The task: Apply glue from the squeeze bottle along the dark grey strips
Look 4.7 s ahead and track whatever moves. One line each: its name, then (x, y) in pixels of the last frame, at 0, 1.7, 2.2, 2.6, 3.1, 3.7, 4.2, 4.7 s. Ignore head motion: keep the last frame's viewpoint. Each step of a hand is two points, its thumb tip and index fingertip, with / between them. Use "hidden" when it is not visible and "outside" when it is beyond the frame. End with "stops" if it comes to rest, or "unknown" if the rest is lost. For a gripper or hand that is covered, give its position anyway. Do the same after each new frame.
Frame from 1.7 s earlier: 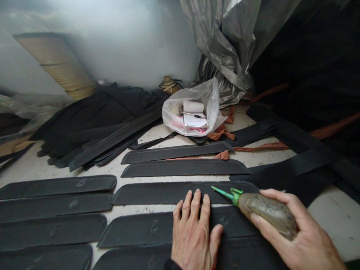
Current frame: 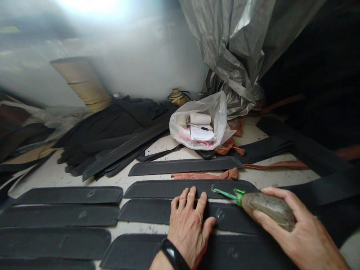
squeeze glue bottle with green nozzle: (265, 209) (233, 175) (240, 175) (240, 184) (190, 173) (180, 173) (194, 178) (181, 176)
left hand: (214, 216)/(207, 194) (206, 196)/(200, 175) (208, 198)/(200, 176) (169, 193)/(164, 176) (155, 202)/(154, 183) (156, 204)/(154, 184) (140, 209)/(150, 193) (144, 213)/(152, 190)
right hand: (258, 208)/(263, 194) (229, 175)/(234, 164) (232, 174)/(237, 164) (234, 183)/(238, 168) (184, 176)/(191, 163) (174, 177)/(180, 164) (185, 180)/(195, 166) (174, 180)/(182, 167)

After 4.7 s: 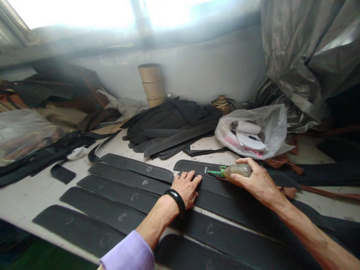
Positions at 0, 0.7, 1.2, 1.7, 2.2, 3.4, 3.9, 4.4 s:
squeeze glue bottle with green nozzle: (237, 172) (236, 168) (250, 170) (249, 185) (254, 189) (240, 192) (266, 216) (252, 221)
left hand: (196, 194)/(201, 177) (196, 195)/(201, 177) (194, 193)/(198, 180) (189, 201)/(199, 190) (189, 205)/(196, 196) (190, 206)/(201, 193) (190, 208)/(199, 205) (191, 220)/(201, 210)
right hand: (232, 173)/(236, 165) (231, 169)/(235, 161) (243, 169)/(247, 161) (243, 185)/(245, 175) (248, 188)/(251, 178) (236, 195)/(238, 181) (256, 218)/(261, 199) (247, 222)/(247, 204)

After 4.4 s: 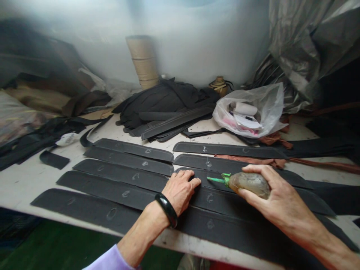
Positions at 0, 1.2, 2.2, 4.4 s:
squeeze glue bottle with green nozzle: (248, 184) (273, 216) (264, 212) hidden
left hand: (191, 191)/(201, 183) (189, 208)/(198, 207) (191, 212)/(201, 204) (200, 233)/(208, 228)
right hand: (244, 186)/(244, 172) (263, 219)/(265, 198) (256, 211)/(256, 194) unknown

